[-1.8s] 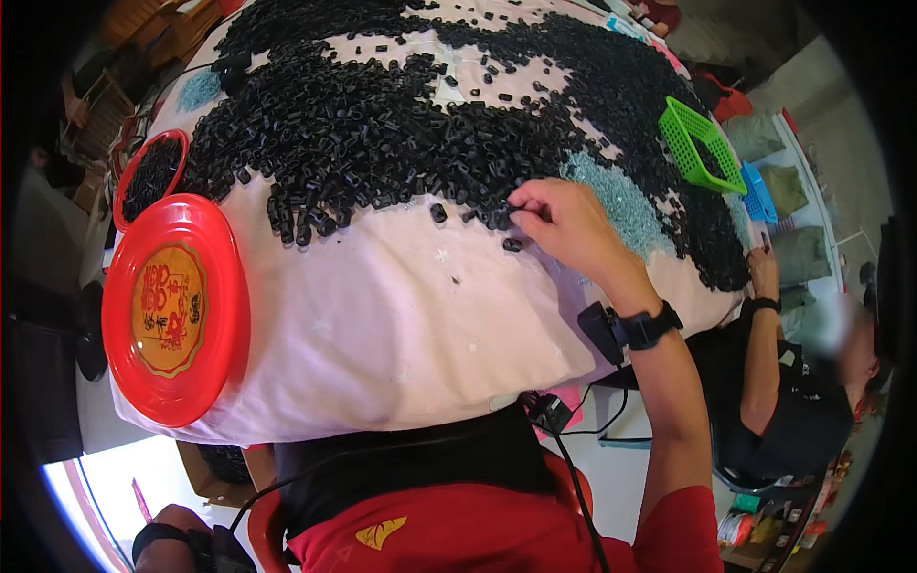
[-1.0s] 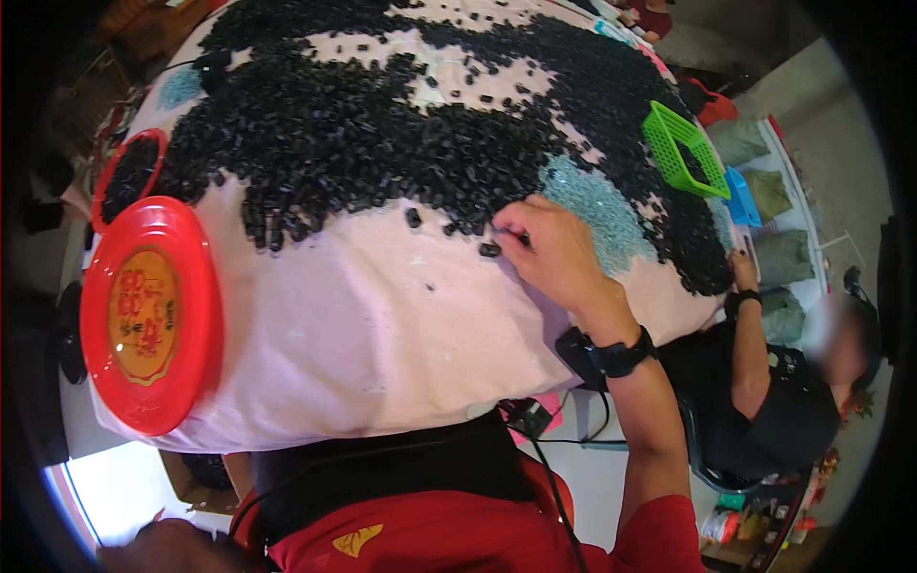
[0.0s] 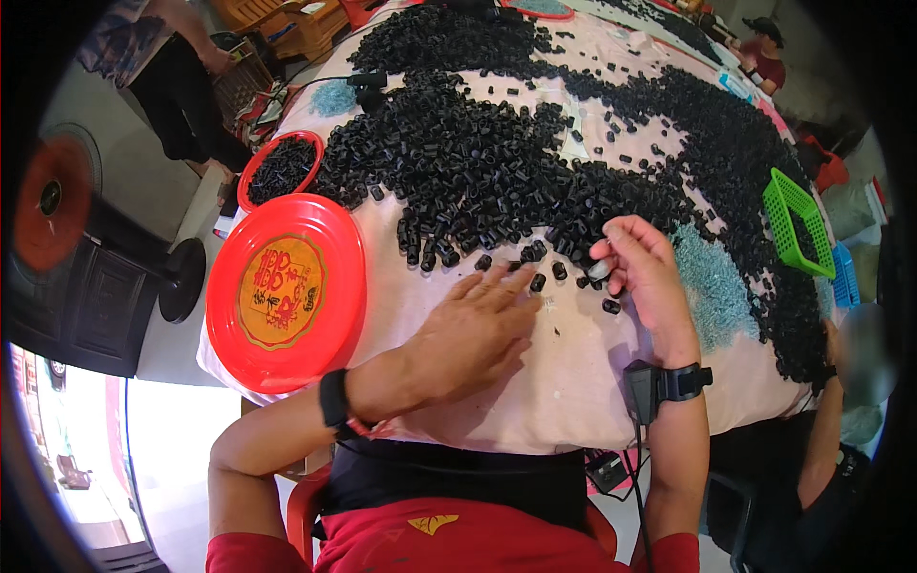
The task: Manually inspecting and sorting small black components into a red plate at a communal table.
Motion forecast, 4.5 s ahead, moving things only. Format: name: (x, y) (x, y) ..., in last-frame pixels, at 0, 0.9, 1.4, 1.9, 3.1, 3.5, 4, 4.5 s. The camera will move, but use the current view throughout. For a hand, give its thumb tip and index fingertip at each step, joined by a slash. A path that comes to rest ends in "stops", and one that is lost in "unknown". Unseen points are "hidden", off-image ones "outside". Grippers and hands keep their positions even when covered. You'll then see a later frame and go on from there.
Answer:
left hand: (520, 347)/(533, 301) (689, 498)/(667, 482) (666, 498)/(648, 488) (698, 423)/(676, 367) (613, 234)/(651, 251) (612, 227)/(653, 246) (564, 207)/(587, 208) (659, 308)/(657, 301)
right hand: (608, 223)/(599, 228) (714, 134)/(705, 135) (786, 169)/(780, 172) (787, 186)/(780, 189) (678, 264)/(671, 257) (631, 251)/(622, 237) (530, 430)/(490, 435) (482, 481)/(447, 467)

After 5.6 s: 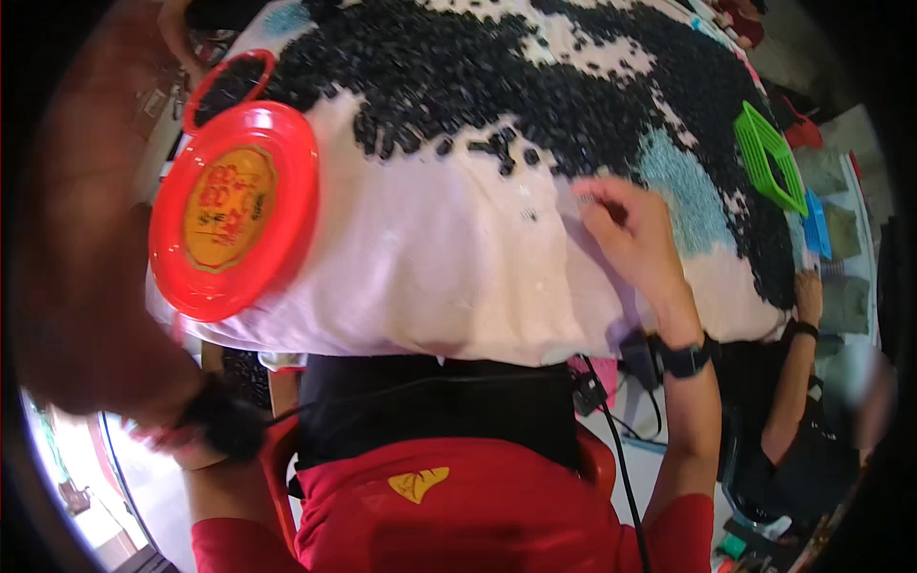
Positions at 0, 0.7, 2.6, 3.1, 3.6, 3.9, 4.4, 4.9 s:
left hand: (140, 246)/(172, 153) (137, 381)/(134, 325) unknown
right hand: (570, 205)/(564, 192) (550, 185)/(540, 180) (807, 246)/(784, 208) (516, 194)/(517, 178) (545, 121)/(538, 122) (570, 134)/(570, 128) (612, 153)/(610, 151) (555, 173)/(551, 162)

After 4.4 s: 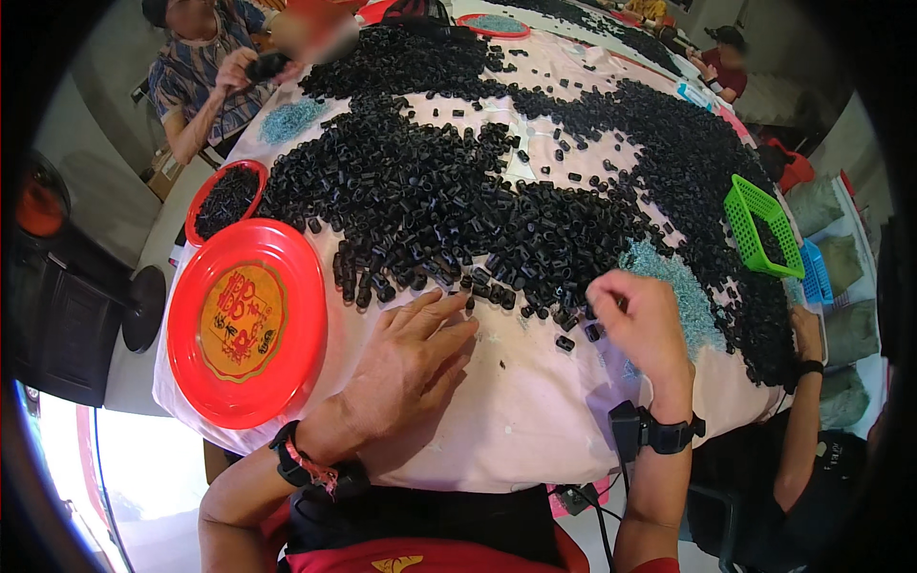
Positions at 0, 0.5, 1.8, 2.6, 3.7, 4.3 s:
small black plastic cap: hidden hidden (463, 325) (477, 325) (457, 302) (442, 319)
left hand: (459, 366)/(473, 324) (437, 345)/(441, 330) (452, 318)/(476, 311) (454, 320)/(479, 314) (438, 303)/(454, 294) (435, 322)/(450, 316)
right hand: (596, 293)/(595, 289) (536, 321)/(534, 309) (494, 326)/(485, 310) (493, 331)/(474, 306) (489, 335)/(481, 313) (494, 326)/(490, 320)

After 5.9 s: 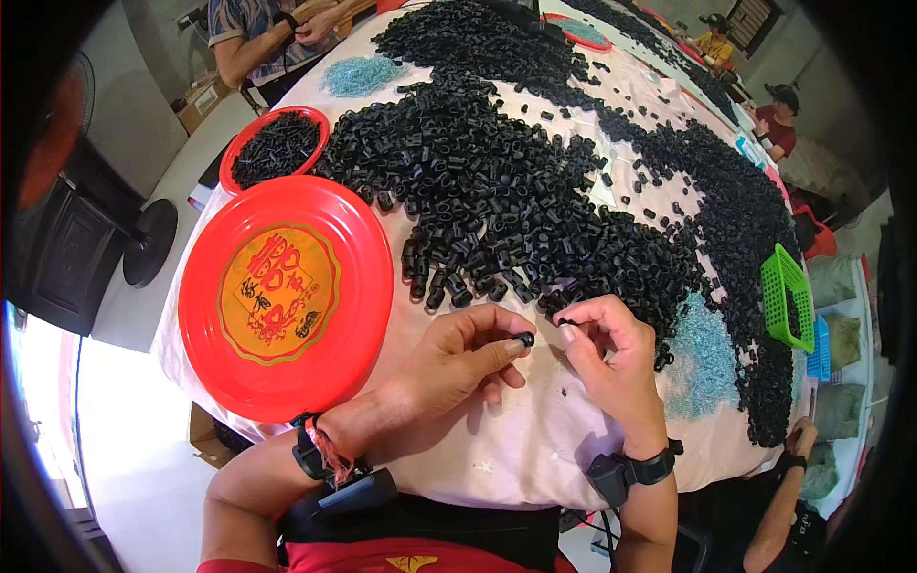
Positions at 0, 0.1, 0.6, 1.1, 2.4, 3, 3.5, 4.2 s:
small black plastic cap: (524, 340) (524, 341) (530, 341) (534, 346) (556, 336) (548, 344) (416, 311) (257, 264)
tiny black plastic insert: (566, 322) (559, 330) (544, 339) (544, 343) hidden hidden hidden hidden
left hand: (518, 342)/(527, 333) (521, 347)/(531, 338) (526, 349)/(533, 340) (531, 354)/(535, 346) (550, 337)/(555, 347) (532, 344)/(549, 362) (479, 302)/(497, 320) (456, 333)/(468, 322)
right hand: (562, 328)/(563, 315) (561, 338)/(559, 326) (552, 346)/(548, 331) (548, 350)/(549, 336) (538, 366)/(542, 309) (534, 360)/(541, 320) (579, 325)/(585, 294) (578, 353)/(572, 337)

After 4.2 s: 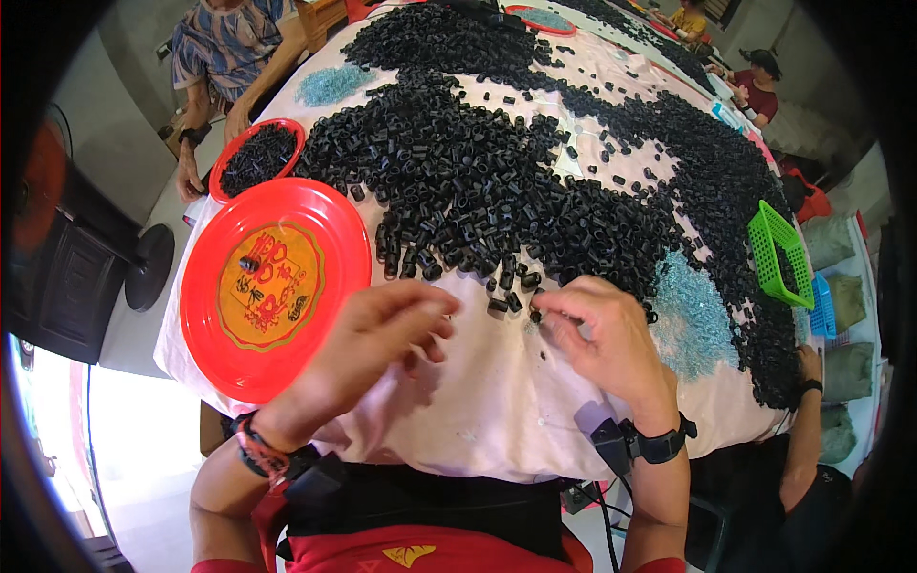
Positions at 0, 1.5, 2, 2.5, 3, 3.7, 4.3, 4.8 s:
small black plastic cap: hidden (520, 307) (515, 312) (499, 312) (486, 286) (502, 299) (516, 308) (516, 316)
tiny black plastic insert: hidden hidden hidden hidden hidden (537, 298) (529, 304) (523, 314)
left hand: (429, 306)/(443, 298) (516, 306)/(528, 301) (505, 312)/(518, 306) (489, 307)/(504, 302) (477, 285)/(490, 285) (492, 298)/(503, 292) (508, 307)/(519, 305) (511, 319)/(517, 316)
right hand: (556, 321)/(548, 307) (535, 305)/(530, 287) (534, 311)/(526, 290) (518, 311)/(520, 297) (564, 290)/(559, 279) (539, 308)/(541, 293) (538, 310)/(530, 294) (531, 318)/(529, 304)

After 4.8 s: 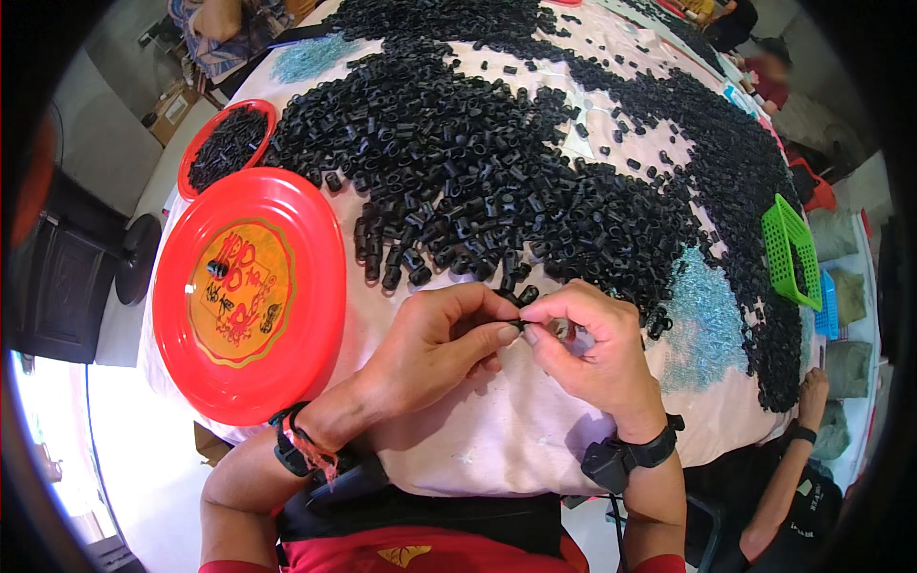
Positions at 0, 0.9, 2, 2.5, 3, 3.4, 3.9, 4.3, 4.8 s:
small black plastic cap: (517, 325) (522, 317) (520, 316) (522, 309) (517, 300) (519, 304) (519, 313) (534, 309) (317, 257)
left hand: (511, 330)/(518, 324) (501, 318)/(504, 316) (509, 320)/(533, 337) (516, 308)/(540, 333) (511, 294)/(545, 325) (511, 302)/(543, 332) (511, 306)/(541, 334) (498, 283)/(541, 317) (289, 252)/(345, 270)
right hand: (534, 328)/(532, 313) (515, 334)/(515, 307) (518, 335)/(517, 290) (517, 330)/(518, 285) (510, 333)/(511, 275) (519, 331)/(517, 285) (519, 331)/(514, 290) (519, 326)/(528, 281) (564, 292)/(564, 286)

